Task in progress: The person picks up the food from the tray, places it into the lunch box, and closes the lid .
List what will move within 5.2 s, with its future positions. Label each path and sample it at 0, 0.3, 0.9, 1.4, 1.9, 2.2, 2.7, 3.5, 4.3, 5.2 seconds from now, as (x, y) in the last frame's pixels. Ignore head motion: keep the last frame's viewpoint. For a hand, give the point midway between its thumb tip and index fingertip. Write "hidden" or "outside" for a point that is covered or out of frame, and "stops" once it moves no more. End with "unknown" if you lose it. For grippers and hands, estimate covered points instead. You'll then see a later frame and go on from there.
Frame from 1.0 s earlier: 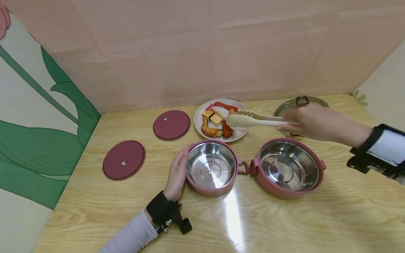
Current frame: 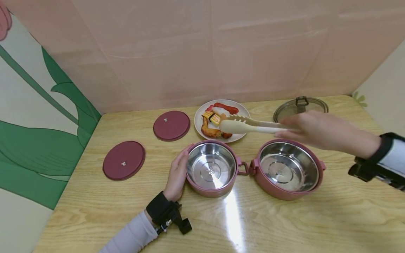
cream plastic tongs: (266, 127) (266, 129) (263, 134) (261, 136) (259, 140) (258, 143) (257, 148) (255, 154) (253, 156) (251, 157)
golden breaded fried chicken piece: (223, 119) (222, 122) (217, 128) (214, 131) (211, 136) (210, 140) (207, 144) (207, 152) (206, 157) (205, 158)
right hand: (290, 136) (288, 138) (282, 141) (279, 141) (277, 145) (275, 146) (274, 150) (269, 156) (268, 163) (265, 165)

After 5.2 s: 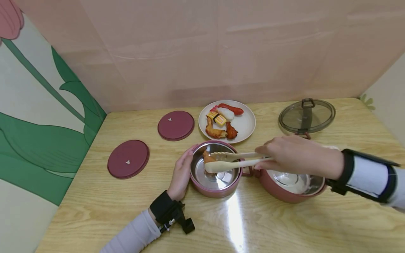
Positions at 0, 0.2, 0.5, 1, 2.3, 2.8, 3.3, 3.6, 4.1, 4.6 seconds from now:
cream plastic tongs: (256, 159) (254, 160) (254, 161) (254, 161) (266, 157) (274, 141) (273, 130) (271, 126) stops
right hand: (270, 167) (268, 166) (268, 166) (267, 165) (283, 158) (290, 142) (290, 134) (287, 131) (283, 128) (283, 133)

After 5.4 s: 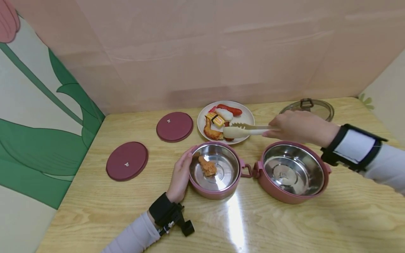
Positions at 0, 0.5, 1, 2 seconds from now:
dark red chicken drumstick: (228, 134) (228, 131) (228, 130) (228, 124)

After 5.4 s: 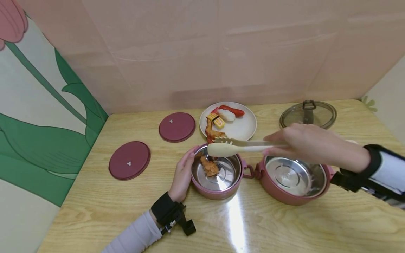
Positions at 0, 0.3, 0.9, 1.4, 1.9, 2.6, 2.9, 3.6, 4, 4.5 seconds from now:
cream plastic tongs: (259, 146) (259, 147) (261, 150) (264, 153) (265, 154) (264, 153) (263, 153) (261, 153) (259, 151) (255, 151)
dark red chicken drumstick: (211, 141) (211, 142) (211, 148) (214, 150) (216, 151) (217, 154) (217, 154) (216, 155) stops
right hand: (275, 149) (274, 149) (276, 153) (279, 155) (280, 158) (281, 162) (280, 161) (278, 161) (277, 159) (271, 157)

